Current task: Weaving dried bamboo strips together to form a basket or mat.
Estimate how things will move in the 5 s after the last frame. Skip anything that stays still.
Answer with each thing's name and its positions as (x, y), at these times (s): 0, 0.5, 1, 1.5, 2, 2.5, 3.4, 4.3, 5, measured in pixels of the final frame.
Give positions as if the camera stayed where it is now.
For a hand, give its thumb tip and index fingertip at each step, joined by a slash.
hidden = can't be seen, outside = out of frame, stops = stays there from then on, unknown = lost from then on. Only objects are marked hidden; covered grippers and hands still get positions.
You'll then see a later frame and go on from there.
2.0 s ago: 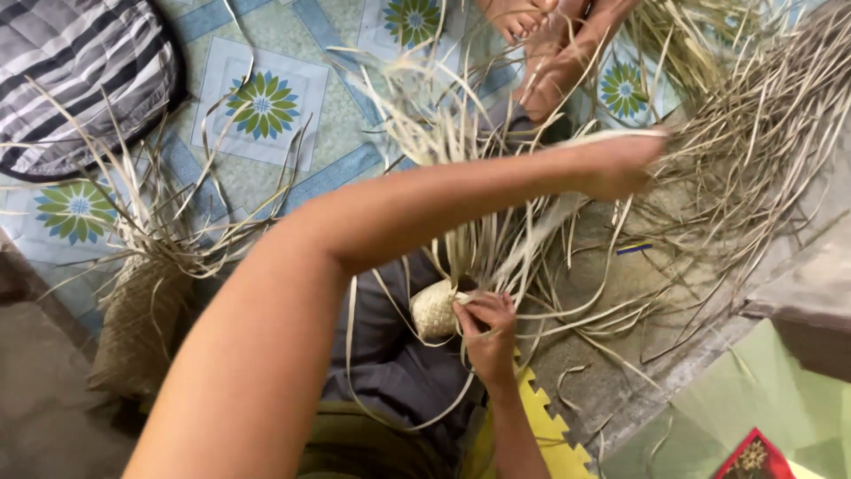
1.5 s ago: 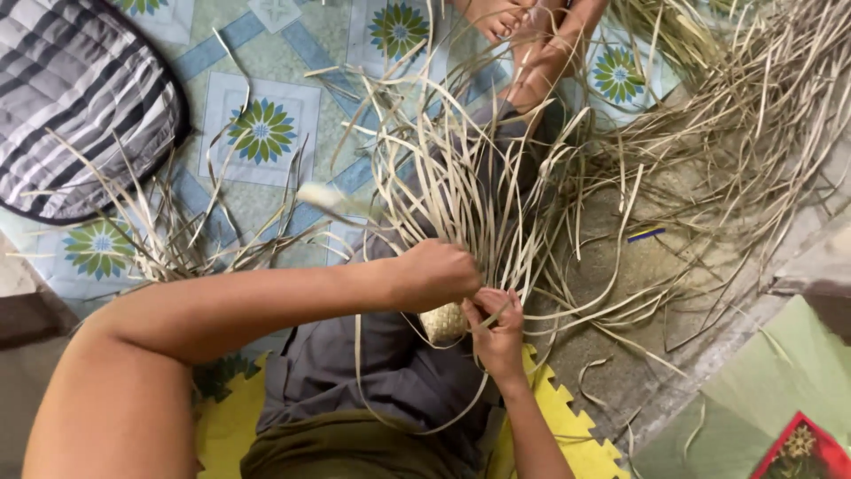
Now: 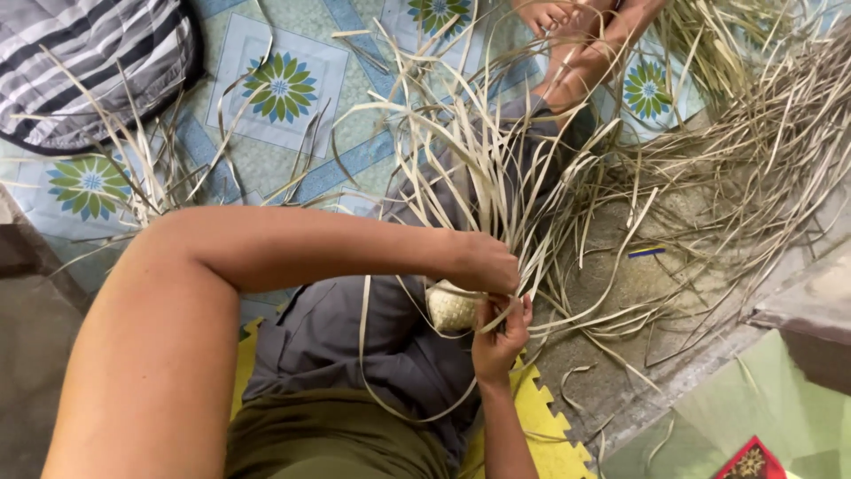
small pale half-woven basket with long loose strips: (453, 306) (455, 304) (459, 304) (455, 300) (456, 300) (451, 304) (453, 311) (464, 288) (474, 289)
left hand: (492, 288)/(488, 285) (497, 293)/(489, 285) (493, 285)/(495, 283) (476, 281)/(474, 278) (482, 286)/(484, 285) (473, 276)/(457, 270) (475, 290)/(469, 281) (475, 302)/(482, 296) (464, 318)/(484, 310)
right hand: (477, 294)/(488, 293) (476, 296)/(496, 294) (494, 297)/(502, 298) (480, 294)/(490, 294) (485, 295)/(495, 292) (698, 391)/(684, 377) (482, 310)/(480, 305) (484, 293)/(483, 295) (494, 288)/(497, 285)

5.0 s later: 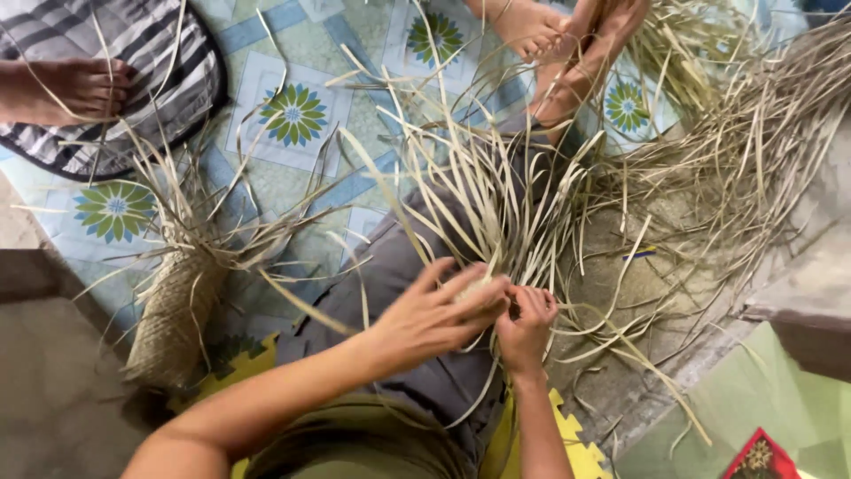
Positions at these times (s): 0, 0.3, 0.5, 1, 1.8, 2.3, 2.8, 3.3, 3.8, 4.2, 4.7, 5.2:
small pale half-woven basket with long loose strips: (479, 290) (482, 290) (479, 292) (475, 306) (480, 305) (481, 302) (482, 308) (479, 290) (471, 295) (478, 314) (477, 303) (519, 277)
left hand: (472, 315)/(490, 306) (331, 324)/(332, 298) (258, 323)/(251, 275) (506, 277)/(504, 271) (496, 287)/(493, 283) (494, 296)/(499, 291) (505, 277)/(500, 283) (483, 311)/(489, 305) (224, 260)/(222, 274) (500, 293)/(508, 289) (495, 291)/(505, 290) (523, 232)/(523, 235)
right hand: (497, 289)/(500, 287) (509, 285)/(511, 284) (508, 283)/(508, 280) (499, 294)/(498, 288) (500, 288)/(499, 284) (489, 298)/(497, 284) (503, 292)/(499, 292) (495, 290)/(497, 287) (497, 287)/(502, 285) (493, 292)/(502, 288) (725, 411)/(724, 404) (542, 364)/(543, 350)

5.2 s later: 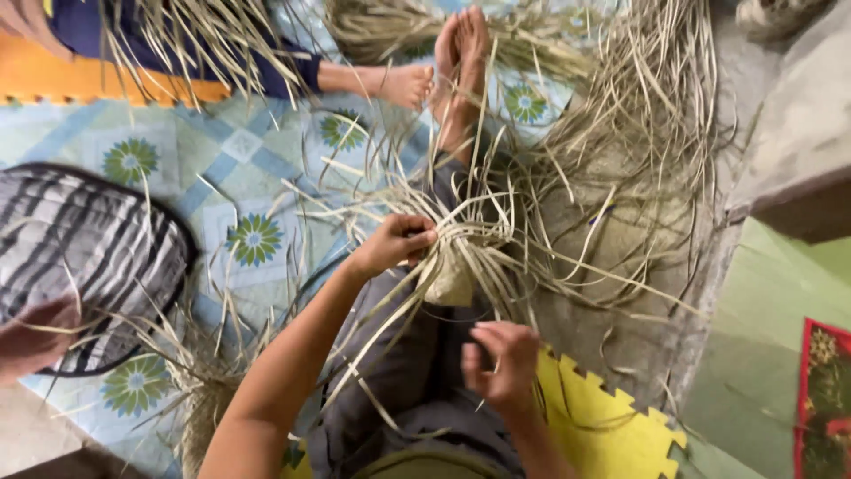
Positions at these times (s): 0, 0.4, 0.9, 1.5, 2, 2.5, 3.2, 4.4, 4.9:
small pale half-woven basket with long loose strips: (449, 277) (435, 220) (418, 143) (419, 238) (410, 226) (413, 224) (402, 235) (389, 210) (394, 220)
left hand: (433, 238)/(436, 241) (417, 186)/(425, 184) (392, 152)/(398, 143) (412, 278)/(419, 256) (397, 256)/(404, 249) (401, 210)/(407, 197) (397, 202)/(411, 188) (362, 215)/(356, 209) (364, 223)/(362, 215)
right hand: (478, 337)/(473, 325) (381, 278)/(399, 245) (637, 158)/(695, 90) (437, 278)/(429, 246) (426, 253)/(421, 249) (380, 253)/(416, 225) (411, 243)/(404, 229) (381, 235)/(413, 194) (389, 244)/(408, 222)

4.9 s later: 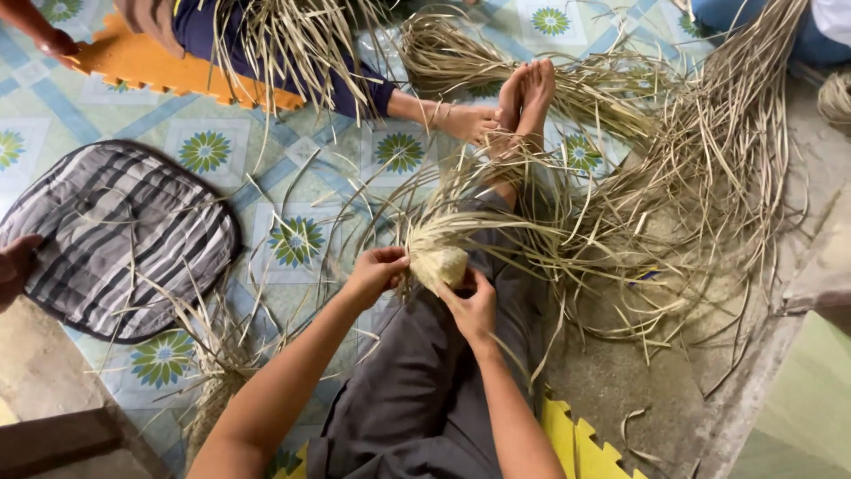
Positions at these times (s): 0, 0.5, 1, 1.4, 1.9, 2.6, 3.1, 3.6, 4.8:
small pale half-woven basket with long loose strips: (440, 263) (471, 313) (475, 336) (469, 347) (471, 333) (466, 321) (472, 324) (475, 318) (506, 335)
tall tan woven basket with unfinished rim: (213, 410) (213, 410) (213, 410) (213, 410) (213, 410) (213, 410) (220, 410) (274, 312) (232, 363)
left hand: (411, 261)/(411, 253) (466, 345)/(482, 341) (458, 376)/(471, 365) (451, 375)/(462, 373) (451, 360)/(463, 355) (452, 352)/(454, 331) (241, 409)/(187, 375) (291, 342)/(221, 323) (500, 313)/(503, 310)
right hand: (432, 286)/(454, 267) (642, 336)/(607, 303) (563, 435)/(574, 439) (512, 353)/(495, 337) (474, 363)/(469, 343) (467, 356)/(469, 344) (472, 348)/(469, 343) (476, 345)/(475, 337) (526, 335)/(527, 327)

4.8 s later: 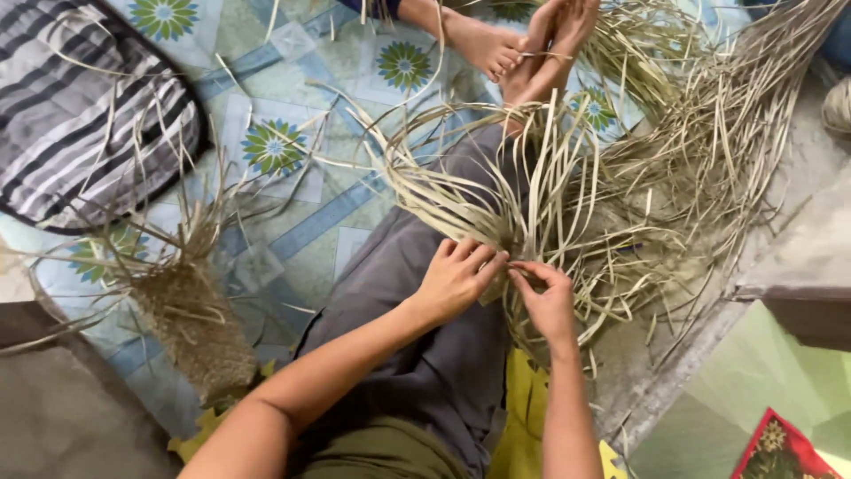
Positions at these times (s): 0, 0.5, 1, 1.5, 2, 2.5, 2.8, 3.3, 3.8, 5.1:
small pale half-woven basket with long loose strips: (495, 277) (493, 285) (498, 300) (499, 312) (498, 317) (493, 317) stops
left hand: (499, 261)/(503, 258) (486, 211)/(484, 210) (553, 36)/(526, 34) (523, 307)/(516, 298) (509, 305)/(510, 303) (507, 307)/(503, 303) (492, 316)/(486, 310) (504, 309)/(496, 306) (508, 310)/(501, 303) (508, 257)/(509, 257)
right hand: (510, 274)/(511, 266) (509, 283)/(511, 279) (516, 316)/(516, 311) (510, 309)/(525, 301) (520, 304)/(523, 304) (518, 300)/(520, 303) (802, 398)/(772, 388) (528, 322)/(524, 314) (514, 315)/(515, 312) (509, 320)/(510, 321)

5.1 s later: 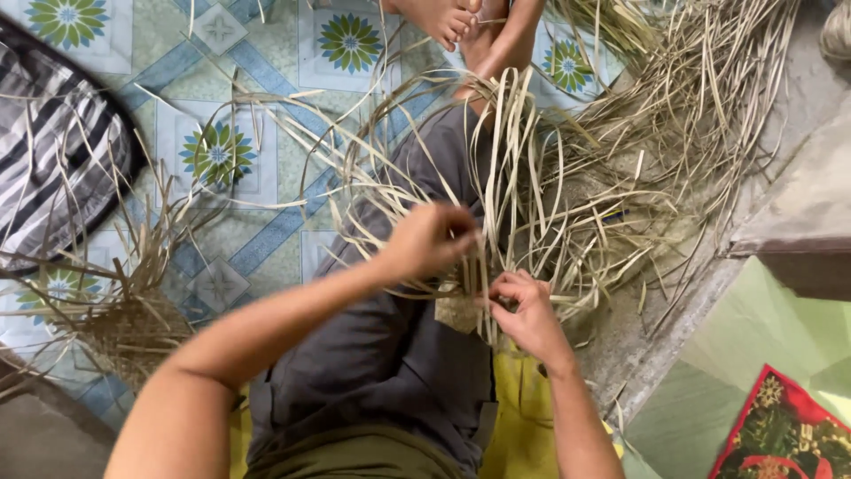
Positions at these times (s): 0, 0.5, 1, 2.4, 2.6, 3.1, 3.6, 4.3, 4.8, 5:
small pale half-woven basket with long loose strips: (461, 309) (466, 307) (472, 304) (469, 307) (484, 312) (467, 304) stops
left hand: (473, 241)/(474, 241) (463, 195)/(449, 185) (476, 299)/(468, 291) (653, 271)/(727, 113) (315, 323)/(385, 197) (484, 287)/(487, 287) (480, 286)/(487, 286) (477, 286)/(478, 285) stops
right hand: (483, 305)/(483, 306) (485, 300)/(487, 298) (487, 291)/(487, 287) (471, 286)/(472, 280) (488, 284)/(488, 289) (496, 291)/(487, 291) (509, 282)/(501, 279) (498, 290)/(495, 284) (499, 284)/(499, 283) (495, 296)/(493, 284)

